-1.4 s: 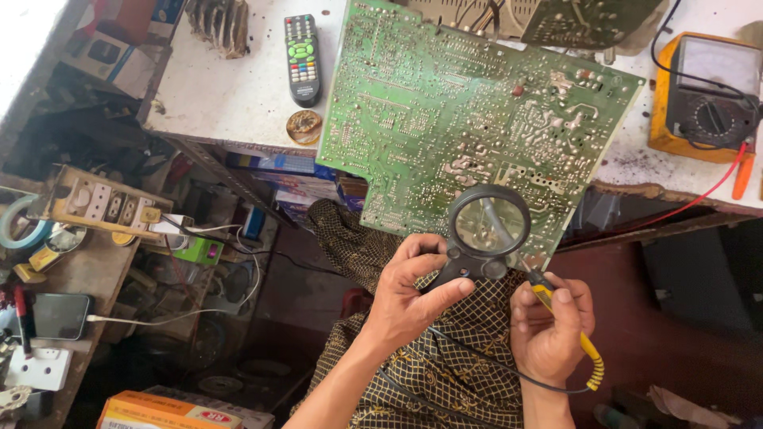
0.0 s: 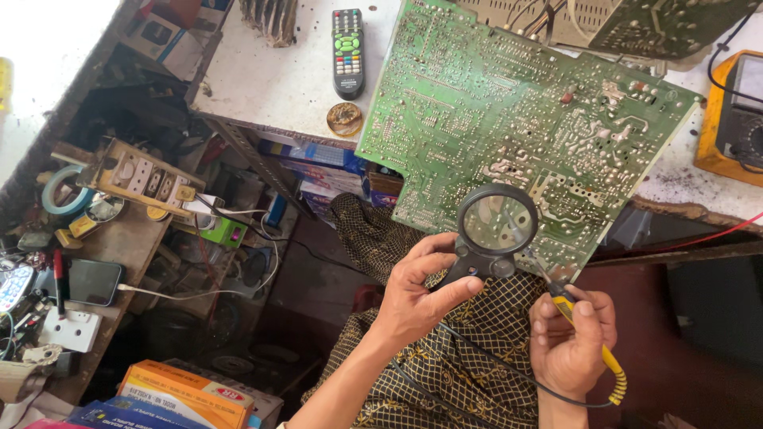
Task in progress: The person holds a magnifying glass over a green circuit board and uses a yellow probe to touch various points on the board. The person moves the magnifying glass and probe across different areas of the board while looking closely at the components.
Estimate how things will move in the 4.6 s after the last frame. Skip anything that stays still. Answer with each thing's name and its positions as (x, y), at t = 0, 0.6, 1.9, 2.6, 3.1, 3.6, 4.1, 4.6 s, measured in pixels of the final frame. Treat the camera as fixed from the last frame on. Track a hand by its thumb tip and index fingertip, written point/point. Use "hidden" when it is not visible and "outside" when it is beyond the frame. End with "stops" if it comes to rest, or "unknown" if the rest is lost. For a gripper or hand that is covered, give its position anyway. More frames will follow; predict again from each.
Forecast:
black magnifying glass: (494, 234) (495, 239) (415, 230) (482, 232) (495, 234) stops
yellow-handled soldering iron probe: (564, 306) (559, 304) outside (711, 307) (570, 270) (583, 257) (574, 266) (561, 272)
left hand: (478, 288)/(472, 263) (478, 294)/(472, 269) (414, 279)/(414, 255) (468, 283)/(457, 263) (480, 286)/(473, 262) stops
right hand: (585, 305)/(572, 295) (576, 302)/(568, 292) outside (666, 273)/(692, 285) (525, 253)/(552, 254) (537, 237)/(566, 240) (526, 244)/(555, 249) (517, 247)/(541, 255)

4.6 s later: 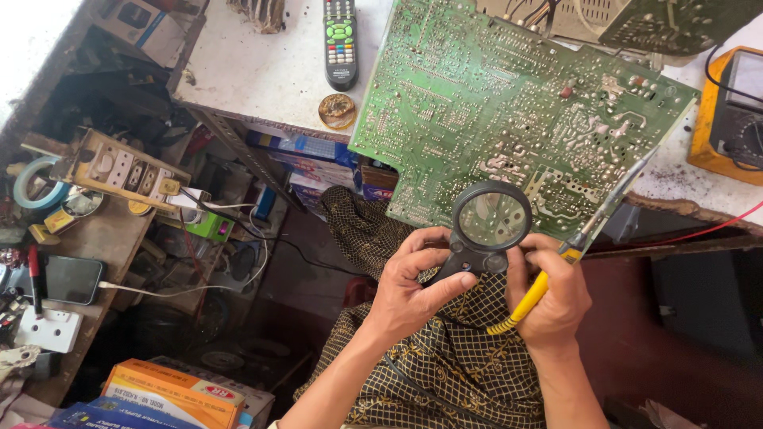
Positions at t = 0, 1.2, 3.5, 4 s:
yellow-handled soldering iron probe: (553, 271) (550, 253) hidden (561, 291)
right hand: (509, 245)/(534, 253) (504, 233)/(533, 237) (713, 293)/(716, 292) (565, 295)/(563, 280)

